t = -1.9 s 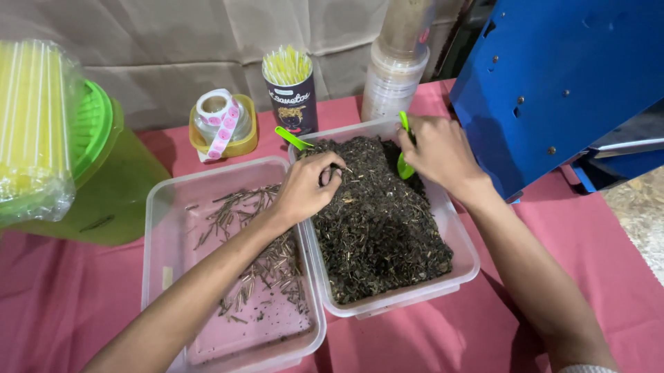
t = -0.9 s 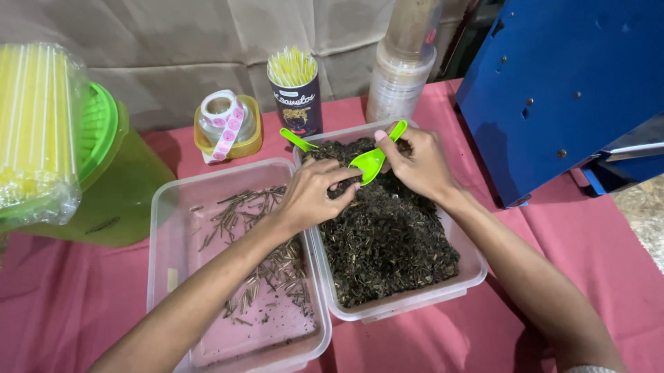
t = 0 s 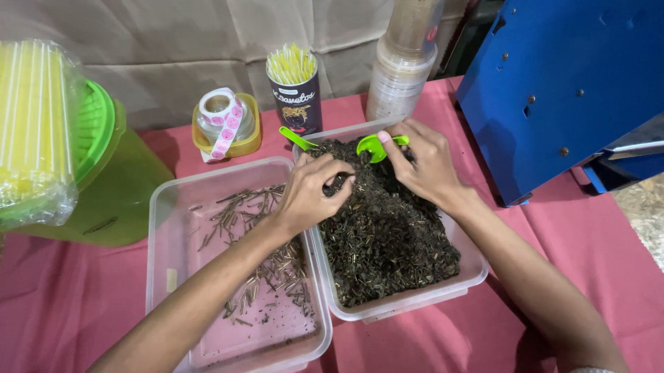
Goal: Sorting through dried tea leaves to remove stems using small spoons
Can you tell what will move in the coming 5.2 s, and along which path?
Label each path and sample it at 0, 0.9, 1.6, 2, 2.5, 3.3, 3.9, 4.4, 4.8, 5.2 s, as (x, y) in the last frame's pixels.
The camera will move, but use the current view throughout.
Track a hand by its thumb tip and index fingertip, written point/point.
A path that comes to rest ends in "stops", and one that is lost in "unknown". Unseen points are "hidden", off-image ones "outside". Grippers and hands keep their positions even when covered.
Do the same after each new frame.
lime green plastic scoop spoon: (376, 147) (375, 161) (373, 158) (337, 175) (277, 210) (391, 154) (379, 146) (399, 125) (387, 137) (383, 142)
left hand: (351, 181)/(355, 175) (352, 178)/(352, 174) (349, 186)/(353, 181) (315, 205)/(316, 203) (258, 231)/(263, 228) (329, 191)/(328, 183) (325, 169)/(336, 156) (330, 169)/(339, 162) (342, 177)/(342, 167) (341, 176)/(342, 168)
right hand: (383, 134)/(384, 143) (383, 136)/(382, 149) (383, 124)/(381, 141) (346, 152)/(345, 161) (280, 194)/(281, 202) (384, 133)/(392, 126) (367, 148)/(382, 157) (402, 120)/(401, 118) (396, 120)/(399, 128) (387, 122)/(393, 131)

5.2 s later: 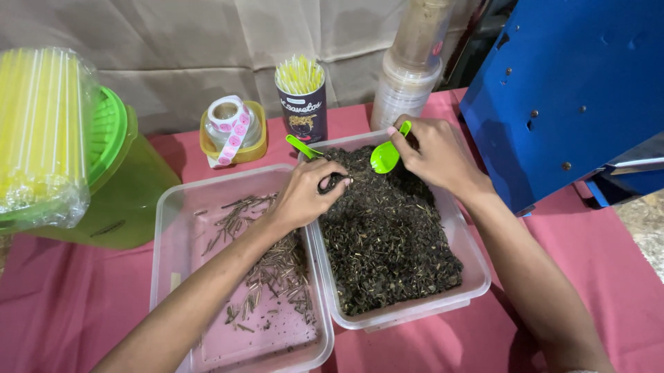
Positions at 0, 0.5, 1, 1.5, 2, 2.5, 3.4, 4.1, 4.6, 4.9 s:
lime green plastic scoop spoon: (388, 153) (373, 159) (363, 162) (387, 155) (379, 178) (398, 140) (389, 172) (394, 189) (392, 187) (372, 198)
left hand: (346, 185)/(348, 178) (336, 173)/(350, 165) (335, 179)/(343, 168) (333, 184)/(341, 173) (335, 185)/(336, 189) (332, 186)/(338, 182) stops
right hand: (392, 134)/(398, 143) (379, 142)/(380, 151) (373, 161)/(373, 164) (401, 135)/(400, 144) (374, 162)/(380, 171) (399, 143)/(398, 137) (394, 173)/(397, 162) (377, 175)/(396, 189) (395, 174)/(398, 176) (373, 183)/(380, 189)

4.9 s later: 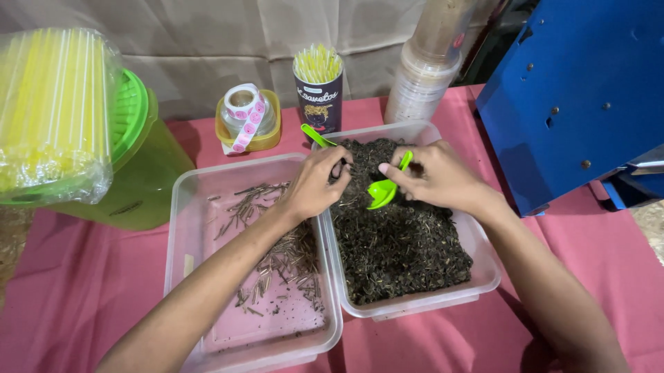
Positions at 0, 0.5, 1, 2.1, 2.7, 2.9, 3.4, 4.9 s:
lime green plastic scoop spoon: (386, 188) (382, 162) (382, 146) (386, 157) (387, 159) (385, 161) (393, 162) (380, 169)
right hand: (387, 172)/(394, 179) (388, 155)/(386, 159) (393, 144)/(389, 144) (401, 142)/(396, 147) (401, 145)/(394, 149) (402, 145)/(395, 148) (403, 147)/(406, 155) (391, 154)/(390, 157)

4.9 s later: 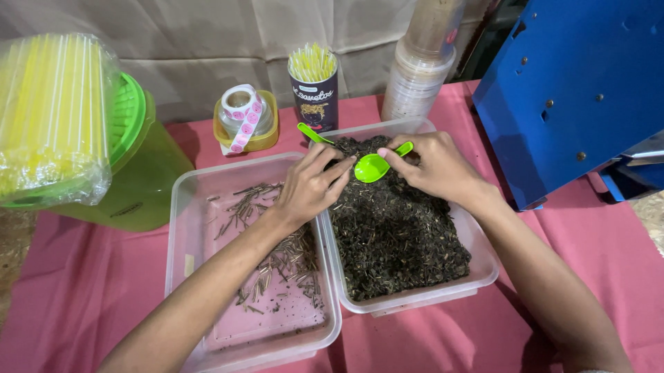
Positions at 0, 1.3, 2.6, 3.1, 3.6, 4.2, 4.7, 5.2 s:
lime green plastic scoop spoon: (376, 166) (379, 170) (382, 154) stops
left hand: (346, 168)/(353, 163) (347, 170)/(354, 168) (347, 179)/(360, 170) (346, 178)/(362, 162) (348, 183)/(372, 161) (344, 177)/(361, 168) (343, 179)/(362, 165) (354, 180)/(362, 173)
right hand: (385, 150)/(385, 153) (388, 150)/(386, 160) (393, 133)/(391, 143) stops

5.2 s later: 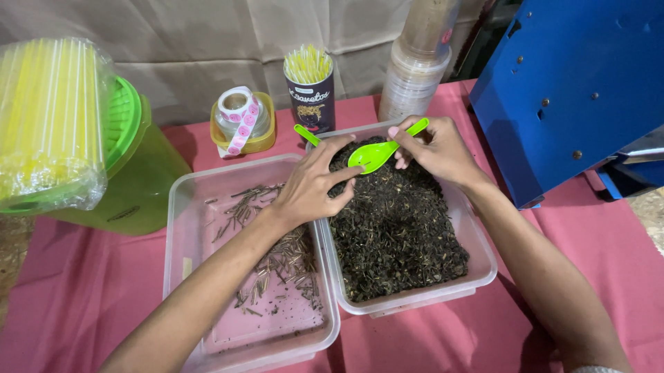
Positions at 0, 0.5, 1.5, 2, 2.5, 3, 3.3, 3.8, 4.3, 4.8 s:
lime green plastic scoop spoon: (380, 152) (378, 157) (316, 183) (363, 175) (375, 166) (392, 153) (384, 162) (373, 171) (370, 169) (382, 142)
left hand: (351, 181)/(359, 174) (352, 171)/(348, 170) (293, 217)/(284, 212) (344, 197)/(348, 184) (343, 182)/(350, 178) (338, 172)/(346, 169) (337, 172)/(341, 172) (334, 179)/(330, 185) (337, 182)/(346, 184) (338, 179)/(337, 179)
right hand: (392, 132)/(388, 142) (390, 134)/(387, 144) (323, 172)/(319, 176) (364, 158)/(370, 163) (376, 147)/(376, 151) (396, 137)/(402, 138) (387, 149)/(391, 150) (370, 154)/(378, 158) (373, 153)/(381, 162) (391, 146)/(393, 147)

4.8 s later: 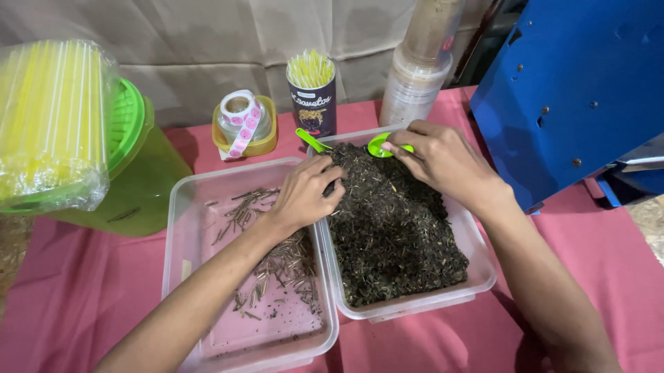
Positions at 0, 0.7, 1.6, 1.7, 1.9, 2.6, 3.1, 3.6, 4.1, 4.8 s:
lime green plastic scoop spoon: (384, 146) (379, 157) (365, 149) (364, 149) (365, 150) (367, 151) (364, 156) (367, 156) (365, 155) (372, 160)
left hand: (339, 182)/(338, 182) (337, 181)/(347, 172) (341, 177)/(338, 171) (341, 178)/(338, 172) (345, 180)/(340, 167) (342, 179)/(339, 173) (342, 172)/(340, 170) (345, 180)/(348, 177) (344, 179)/(346, 180) (345, 184)/(339, 183)
right hand: (393, 150)/(395, 152) (380, 145)/(387, 150) (377, 143)/(374, 139) (379, 143)/(375, 141) (378, 142)/(375, 141) (378, 143)/(375, 143) (376, 146)/(374, 147) (383, 142)/(377, 144) (379, 145)/(376, 147) (384, 144)/(383, 149)

